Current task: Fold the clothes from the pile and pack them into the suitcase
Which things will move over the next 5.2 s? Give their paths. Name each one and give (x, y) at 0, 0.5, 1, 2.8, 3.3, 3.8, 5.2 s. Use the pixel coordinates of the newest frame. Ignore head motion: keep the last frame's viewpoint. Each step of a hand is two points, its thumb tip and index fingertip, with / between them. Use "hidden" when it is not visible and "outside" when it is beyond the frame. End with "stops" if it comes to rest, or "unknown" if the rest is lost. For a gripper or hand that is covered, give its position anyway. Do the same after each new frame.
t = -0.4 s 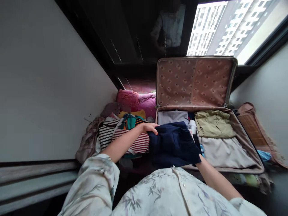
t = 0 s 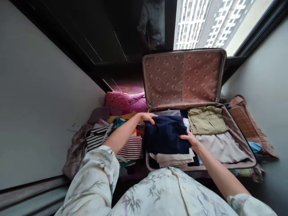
navy folded garment: (166, 135) (168, 121) (164, 124) stops
red and white striped shirt: (130, 147) (130, 147) (130, 147) (117, 152) (113, 153) (165, 153) (170, 151)
left hand: (155, 126)/(160, 122) (168, 126)/(167, 116) unknown
right hand: (180, 137)/(178, 130) (170, 127)/(171, 119) (167, 130)/(168, 121) (137, 145)/(138, 139) (134, 146)/(134, 142) (182, 140)/(183, 137) (187, 160)/(181, 152)

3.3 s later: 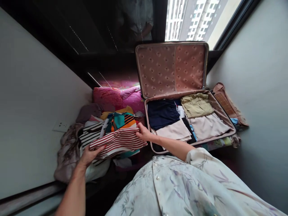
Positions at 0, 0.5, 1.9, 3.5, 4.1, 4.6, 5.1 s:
red and white striped shirt: (118, 142) (169, 133) (172, 134) stops
small whitish-blue cloth: hidden hidden hidden (246, 97) (207, 97) (183, 100) (179, 95)
small bright red cloth: hidden hidden hidden (237, 105) (204, 109) (182, 111) (183, 111)
left hand: (107, 145)/(103, 143) (155, 131)/(152, 130) (165, 145)/(168, 137) (169, 143)/(168, 139) stops
right hand: (138, 133)/(137, 129) (182, 120)/(182, 118) (186, 139)/(180, 134) (252, 96)/(249, 97) (212, 95)/(206, 96) (189, 100)/(186, 99) (186, 92)/(184, 89)

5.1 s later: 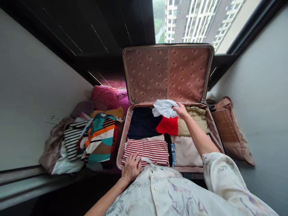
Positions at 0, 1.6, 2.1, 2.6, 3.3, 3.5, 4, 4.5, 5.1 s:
small whitish-blue cloth: (165, 108) (167, 114) stops
light blue cloth: hidden hidden hidden hidden (177, 149) (181, 148) (176, 151) (173, 147) (170, 152)

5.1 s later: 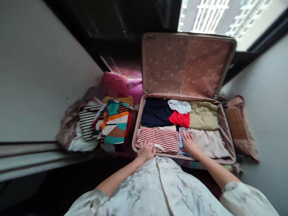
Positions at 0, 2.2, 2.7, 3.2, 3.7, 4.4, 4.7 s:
light blue cloth: (182, 140) (118, 137) (118, 137) (118, 137) hidden hidden hidden
teal and orange patterned garment: (114, 122) (106, 126) (98, 128) (102, 135) (170, 138) (203, 144) (201, 143)
left hand: (154, 148)/(155, 145) (100, 138)/(98, 138) (91, 141)/(95, 139) (88, 144)/(90, 139) (155, 135)/(153, 132) (187, 147)/(185, 137) (193, 158)/(194, 145)
right hand: (182, 147)/(180, 132) (118, 113)/(124, 110) (106, 118)/(112, 112) (125, 133)/(125, 130) (192, 144)/(193, 141) (216, 147)/(220, 137) (204, 150)/(205, 136)

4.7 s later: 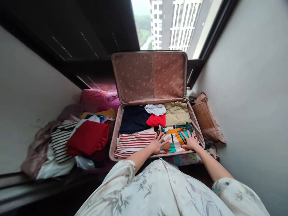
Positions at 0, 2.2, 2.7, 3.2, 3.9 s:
dark red folded garment: (88, 138) (83, 147) (80, 152) (90, 157) (175, 119)
right hand: (182, 146)/(181, 133) (80, 151)/(79, 147) (86, 154)/(83, 154) (96, 153)/(98, 151) (178, 111)/(180, 106)

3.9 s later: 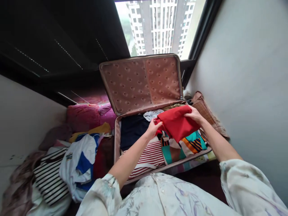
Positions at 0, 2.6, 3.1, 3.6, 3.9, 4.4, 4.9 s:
dark red folded garment: (179, 122) (185, 120) stops
red and brown knit garment: (104, 157) (90, 173) (92, 185) (137, 152) (156, 129) (157, 117) (157, 118)
left hand: (162, 123)/(158, 119) (110, 177)/(112, 178) (91, 194)/(93, 186) (128, 158)/(125, 150) (144, 125)/(145, 126) (153, 122)/(151, 113) (154, 128)/(153, 119)
right hand: (183, 115)/(182, 108) (96, 178)/(91, 174) (107, 194)/(109, 177) (155, 156)/(159, 142) (171, 124)/(171, 120) (162, 119)/(162, 111) (162, 120)/(163, 114)

